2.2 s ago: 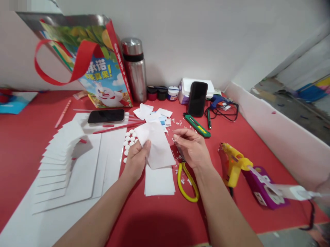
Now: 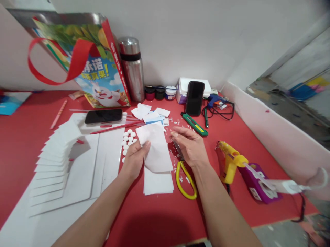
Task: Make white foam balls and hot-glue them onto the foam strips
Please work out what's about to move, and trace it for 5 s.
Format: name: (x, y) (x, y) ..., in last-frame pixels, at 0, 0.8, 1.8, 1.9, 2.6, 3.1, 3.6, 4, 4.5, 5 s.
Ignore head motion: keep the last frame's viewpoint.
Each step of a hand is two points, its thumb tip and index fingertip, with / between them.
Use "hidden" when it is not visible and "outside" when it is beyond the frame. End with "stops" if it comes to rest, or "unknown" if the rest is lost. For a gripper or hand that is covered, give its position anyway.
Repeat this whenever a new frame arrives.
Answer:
thin white foam sheet: (155, 147) (155, 147) (154, 148) (154, 151) (162, 135) (145, 139) (160, 150) (163, 153) (165, 155) (161, 160)
left hand: (151, 142)/(155, 140) (151, 142)/(154, 140) (151, 142)/(154, 140) (152, 143)/(154, 140) (143, 133)/(155, 145) (143, 135)/(149, 130) (151, 140)/(155, 143) (150, 141)/(152, 138) (148, 145)/(153, 147) (154, 146)/(153, 141)
right hand: (173, 134)/(175, 129) (176, 134)/(176, 131) (174, 136)/(176, 127) (178, 131)/(177, 128) (173, 135)/(172, 138) (156, 153)/(151, 150) (162, 145)/(165, 147) (165, 144)/(163, 137) (170, 143)/(167, 143) (174, 135)/(171, 131)

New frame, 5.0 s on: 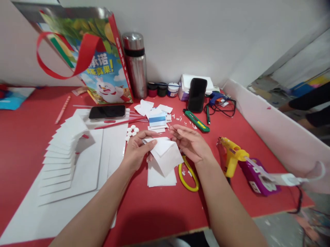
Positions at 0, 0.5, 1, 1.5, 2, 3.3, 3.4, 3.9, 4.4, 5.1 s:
thin white foam sheet: (165, 154) (168, 154) (168, 155) (168, 155) (170, 150) (171, 153) (172, 153) (174, 151) (175, 149) (171, 155)
left hand: (158, 141)/(157, 136) (161, 141)/(160, 134) (161, 142)/(160, 135) (160, 141)/(159, 134) (159, 141)/(162, 135) (163, 141)/(162, 142) (162, 141)/(163, 139) (157, 142)/(163, 138) (159, 141)/(160, 139) (160, 145)/(163, 137)
right hand: (177, 130)/(175, 126) (178, 128)/(180, 134) (179, 126)/(177, 135) (171, 133)/(170, 131) (166, 137)/(166, 140) (166, 144)/(170, 142) (167, 143)/(170, 139) (171, 142)/(170, 139) (179, 140)/(175, 139) (169, 148)/(173, 153)

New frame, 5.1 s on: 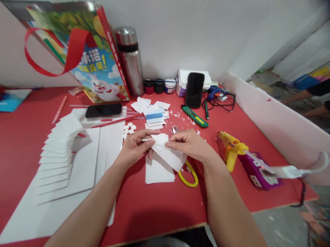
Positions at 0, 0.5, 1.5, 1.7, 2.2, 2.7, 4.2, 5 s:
thin white foam sheet: (168, 150) (164, 147) (165, 150) (164, 147) (165, 143) (164, 143) (158, 142) (156, 144)
left hand: (156, 140)/(160, 133) (149, 136)/(152, 129) (158, 139)/(159, 137) (155, 138)/(155, 136) (150, 139)/(154, 136) (152, 136)/(151, 136) (156, 137)/(152, 148) (158, 140)/(152, 151)
right hand: (165, 143)/(170, 149) (172, 138)/(173, 135) (158, 145)/(159, 147) (160, 141)/(159, 137) (163, 140)/(159, 134) (166, 140)/(158, 138) (156, 143)/(158, 151) (158, 145)/(160, 151)

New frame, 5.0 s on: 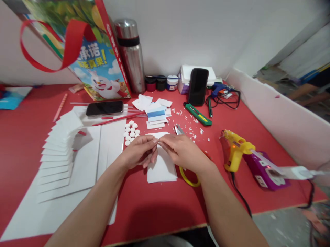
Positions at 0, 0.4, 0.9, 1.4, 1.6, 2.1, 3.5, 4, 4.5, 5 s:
thin white foam sheet: (158, 143) (160, 146) (154, 143) (157, 141) (158, 142) (180, 166) (174, 158) (175, 158) (173, 161) (168, 162)
left hand: (161, 139)/(154, 150) (160, 149)/(153, 155) (154, 137)/(157, 152) (157, 140)/(154, 148) (158, 141)/(155, 150) (158, 143)/(158, 147) (157, 138)/(155, 148) (157, 138)/(155, 147) (159, 139)/(154, 149) (156, 142)/(154, 148)
right hand: (160, 144)/(163, 150) (164, 148)/(170, 153) (162, 143)/(163, 149) (161, 142)/(161, 145) (161, 143)/(165, 149) (164, 139)/(166, 149) (161, 136)/(162, 143) (161, 136)/(160, 139) (162, 138)/(163, 143) (161, 138)/(161, 144)

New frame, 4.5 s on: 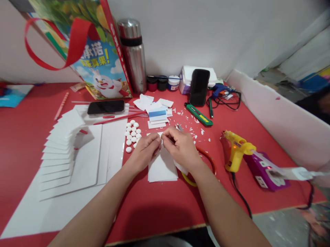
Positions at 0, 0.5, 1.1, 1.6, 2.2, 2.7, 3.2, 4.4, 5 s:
thin white foam sheet: (174, 161) (169, 161) (170, 160) (170, 158) (168, 157) (174, 154) (174, 153) (172, 155) (160, 142)
left hand: (161, 139)/(156, 149) (158, 141)/(155, 148) (160, 139)/(161, 134) (157, 137)/(164, 131) (156, 135)/(161, 135) (158, 136)/(160, 138) (159, 137)/(160, 140) (158, 136)/(163, 137) (158, 136)/(163, 138)
right hand: (164, 138)/(165, 143) (162, 138)/(162, 143) (163, 137)/(161, 140) (159, 136)/(158, 138) (161, 134)/(162, 136) (159, 135)/(161, 142) (159, 135)/(164, 139) (160, 136)/(163, 139) (163, 136)/(159, 140)

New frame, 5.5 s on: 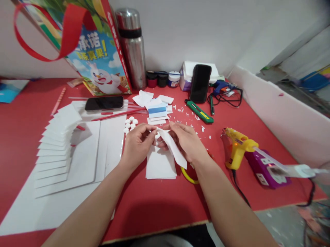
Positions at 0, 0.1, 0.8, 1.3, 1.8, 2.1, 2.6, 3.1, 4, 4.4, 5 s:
thin white foam sheet: (172, 145) (172, 147) (168, 143) (172, 145) (159, 138) (162, 138) (161, 138) (167, 148) (174, 149) (170, 152) (165, 152)
left hand: (157, 131)/(157, 132) (157, 132)/(157, 132) (157, 131)/(156, 132) (157, 132)/(157, 133) (157, 133)/(160, 134) (158, 135)/(163, 133) (159, 132)/(164, 130) (156, 132)/(161, 130) (157, 131)/(161, 130) (158, 132)/(161, 131) (157, 134)/(164, 128)
right hand: (166, 122)/(163, 130) (164, 123)/(163, 131) (159, 131)/(160, 134) (160, 130)/(160, 139) (161, 133)/(158, 140) (162, 131)/(160, 139) (162, 131)/(158, 138) (161, 129)/(156, 137) (158, 131)/(165, 141) (160, 132)/(162, 138) (162, 133)/(160, 138)

